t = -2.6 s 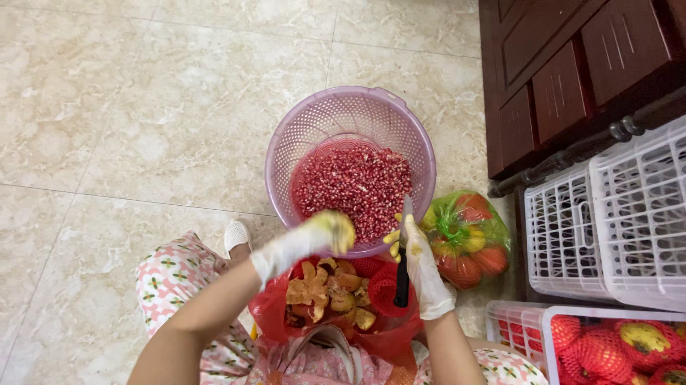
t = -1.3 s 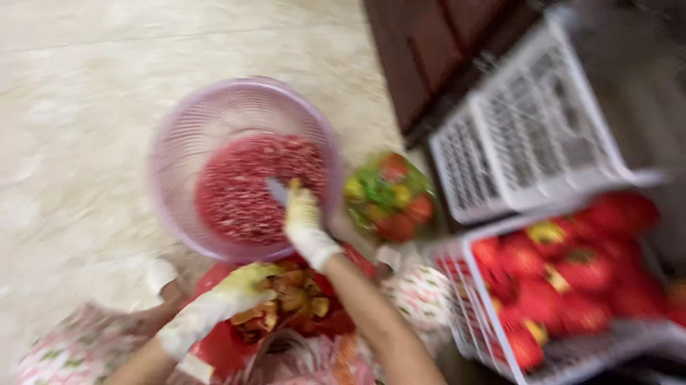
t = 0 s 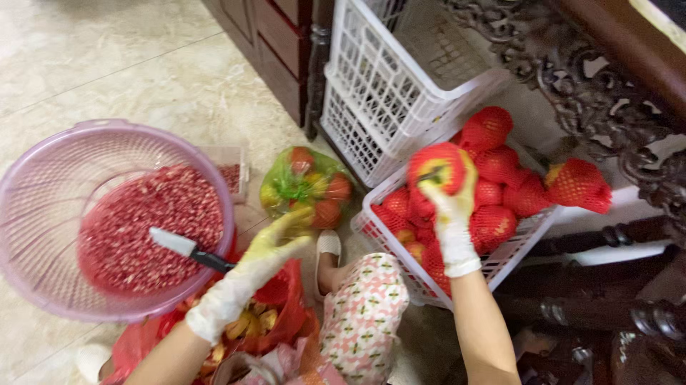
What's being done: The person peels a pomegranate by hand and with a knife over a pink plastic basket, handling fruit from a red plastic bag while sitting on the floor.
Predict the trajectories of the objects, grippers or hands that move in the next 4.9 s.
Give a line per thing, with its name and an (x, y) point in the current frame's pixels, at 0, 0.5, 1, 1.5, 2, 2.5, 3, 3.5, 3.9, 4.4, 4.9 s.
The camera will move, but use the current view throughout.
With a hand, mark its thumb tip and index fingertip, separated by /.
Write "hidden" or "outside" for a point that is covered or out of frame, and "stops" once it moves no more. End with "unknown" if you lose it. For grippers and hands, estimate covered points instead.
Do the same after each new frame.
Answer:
black-handled knife: (193, 251) (193, 251) (193, 251) (193, 251) (193, 251) (185, 222) (168, 277) (127, 286) (122, 274) (178, 278) (127, 270)
red-yellow pomegranate: (437, 171) (273, 267) (241, 296) (267, 282) (237, 283) (189, 229) (194, 229) (187, 232) (196, 243) (198, 232) (208, 246)
red foam fruit net: (436, 160) (120, 341) (177, 323) (64, 354) stops
left hand: (308, 243)/(310, 213) (244, 267)/(267, 252) (213, 300)/(233, 285) (242, 284)/(247, 272) (209, 283)/(221, 266) (149, 225)/(180, 216) (185, 242)/(171, 213) (197, 249)/(160, 216) (175, 252)/(181, 223) (201, 248)/(171, 220) (169, 233)/(213, 234)
right hand: (421, 187)/(458, 153) (288, 244)/(287, 237) (297, 286)/(295, 258) (249, 282)/(253, 262) (242, 258)/(237, 255) (239, 223)/(237, 201) (218, 236)/(220, 221) (197, 242)/(202, 225) (223, 258)/(213, 225) (225, 242)/(224, 221) (222, 252)/(214, 231)

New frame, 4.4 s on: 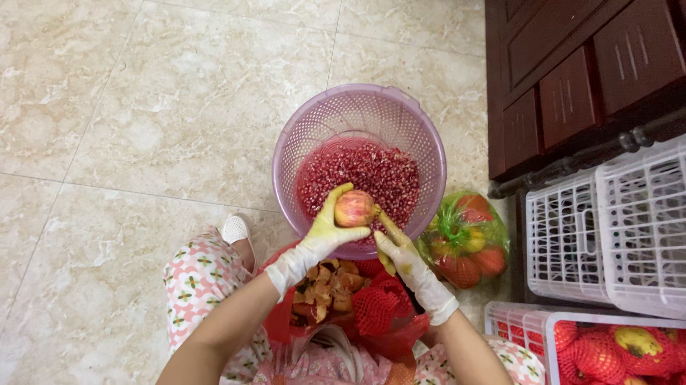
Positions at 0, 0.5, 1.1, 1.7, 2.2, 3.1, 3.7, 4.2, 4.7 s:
black-handled knife: (399, 274) (375, 243) (374, 241) (381, 267) (384, 267) (390, 254) (383, 259) stops
red-yellow pomegranate: (355, 211) (348, 225) (349, 221) (347, 216) (349, 217) (313, 199) (313, 204) stops
pomegranate crown cap: hidden hidden hidden (363, 211) (365, 210) (376, 203) (365, 206) stops
left hand: (364, 233)/(350, 190) (344, 200)/(362, 220) (353, 209)/(355, 204) (351, 205)/(349, 198) (356, 211)/(351, 199) (344, 206)/(330, 174) (359, 197)/(364, 202) (353, 205)/(360, 202) (367, 211)/(366, 207)
right hand: (379, 238)/(379, 216) (375, 247)/(371, 221) (374, 239)/(373, 220) (369, 222)/(368, 210) (367, 221)/(369, 208) (390, 208)/(385, 238) (381, 213)/(369, 203) (382, 214)/(369, 208) (379, 214)/(373, 201)

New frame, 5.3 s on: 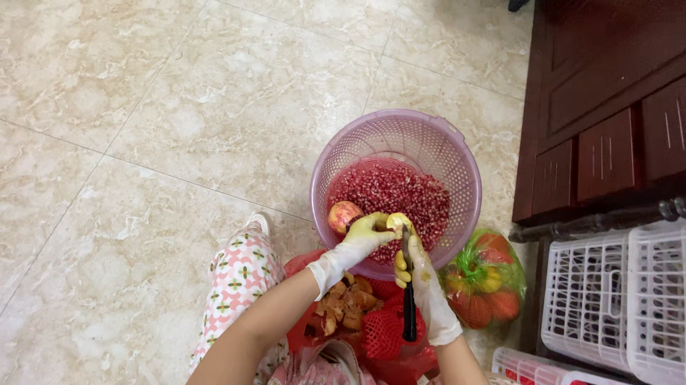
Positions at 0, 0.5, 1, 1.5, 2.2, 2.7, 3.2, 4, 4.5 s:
black-handled knife: (408, 282) (408, 283) (418, 301) (412, 325) (403, 302) (405, 299) (403, 264) (425, 296) (408, 268)
red-yellow pomegranate: (345, 217) (345, 217) (345, 217) (363, 211) (385, 220) (388, 225) (379, 229) (384, 226) (381, 231)
pomegranate crown cap: (398, 225) (396, 223) (393, 239) (363, 288) hidden hidden hidden hidden hidden
left hand: (397, 235)/(396, 222) (390, 228)/(390, 211) (376, 215)/(384, 201) (376, 220)/(362, 196) (386, 214)/(389, 198) (389, 223)/(392, 205) (372, 206)/(383, 210) (390, 226)/(391, 203) (385, 218)/(394, 212)
right hand: (417, 236)/(402, 226) (409, 240)/(402, 226) (410, 260)/(401, 248) (389, 275)/(387, 259) (389, 258)/(396, 241) (390, 256)/(393, 239) (390, 265)/(400, 237) (408, 262)/(403, 239) (400, 264)/(397, 242)

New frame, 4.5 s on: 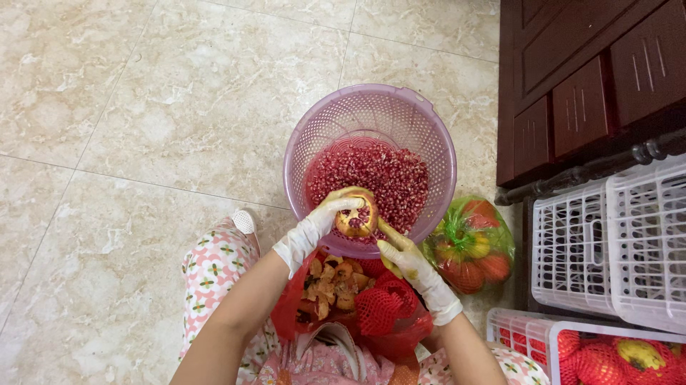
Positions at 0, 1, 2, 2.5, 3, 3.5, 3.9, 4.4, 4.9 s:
black-handled knife: (388, 246) (388, 247) (392, 245) (396, 247) (400, 245) (413, 251) (387, 273) (387, 264) (379, 232)
red-yellow pomegranate: (356, 213) (368, 207) (368, 212) (370, 212) (366, 205) (350, 194) (355, 200) (355, 201) (353, 206)
small pomegranate wedge: hidden hidden hidden hidden (389, 212) (404, 206) (399, 205) stops
left hand: (360, 200)/(369, 194) (372, 207)/(363, 187) (369, 211)/(369, 197) (366, 206)/(370, 197) (349, 189)/(364, 189) (341, 184)/(350, 183) (355, 196)/(352, 180) (356, 187)/(352, 179) (345, 180)/(360, 195)
right hand: (379, 244)/(375, 223) (371, 210)/(374, 203) (372, 221)/(374, 212) (376, 221)/(379, 217) (389, 213)/(383, 203) (405, 203)/(413, 192) (370, 224)/(369, 210) (367, 223)/(373, 197) (373, 231)/(377, 209)

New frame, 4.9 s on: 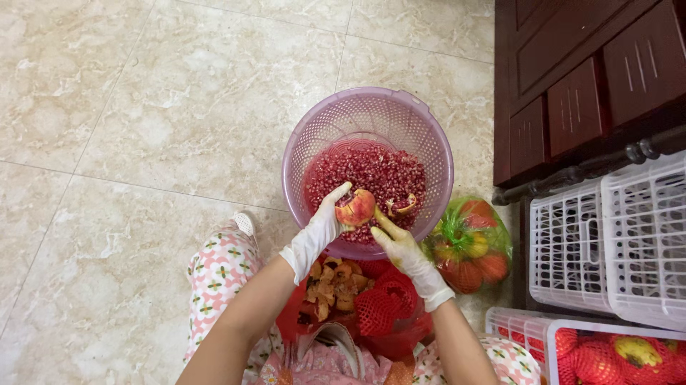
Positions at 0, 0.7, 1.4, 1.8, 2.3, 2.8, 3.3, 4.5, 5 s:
black-handled knife: (381, 233) (384, 267) (380, 229) (389, 274) (373, 242) (375, 232) (362, 224) (361, 232) (353, 222)
red-yellow pomegranate: (355, 207) (360, 197) (355, 206) (361, 198) (352, 204) (354, 208) (350, 202) (356, 189) (357, 186)
left hand: (346, 181)/(362, 197) (359, 190)/(350, 187) (344, 191)/(362, 211) (354, 196)/(359, 181) (354, 189)/(358, 187) (348, 183)/(360, 190) (346, 183)/(353, 193) (343, 182)/(359, 185) (344, 185)/(352, 191)
right hand: (374, 232)/(378, 210) (372, 222)/(368, 207) (375, 234)/(377, 207) (369, 229)/(376, 211) (358, 239)/(371, 208) (370, 239)/(376, 217) (346, 236)/(362, 217) (393, 271)/(358, 239) (349, 234)/(348, 234)

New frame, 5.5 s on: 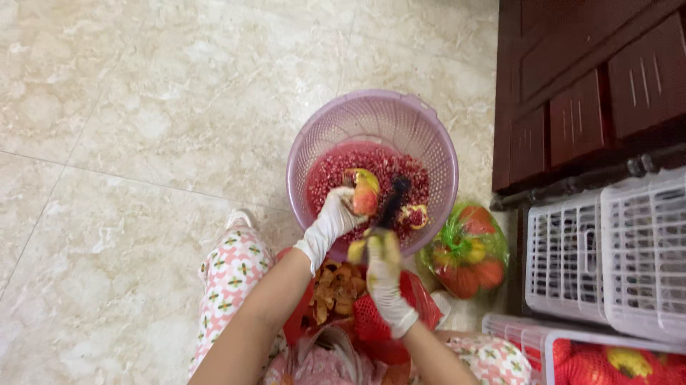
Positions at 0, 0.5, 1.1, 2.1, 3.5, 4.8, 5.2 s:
black-handled knife: (383, 222) (388, 205) (396, 211) (379, 219) (360, 224) (393, 201) (387, 211)
left hand: (351, 191)/(361, 192) (351, 192)/(359, 184) (355, 188)/(357, 186) (348, 197)/(347, 176) (349, 194)/(356, 187) (354, 179)/(359, 180) (356, 197)/(359, 175)
right hand: (373, 236)/(369, 235) (384, 230)/(377, 234) (385, 231)/(376, 229) (383, 226)/(373, 236) (361, 241)/(350, 246) (399, 226)/(387, 226) (392, 229)/(380, 233)

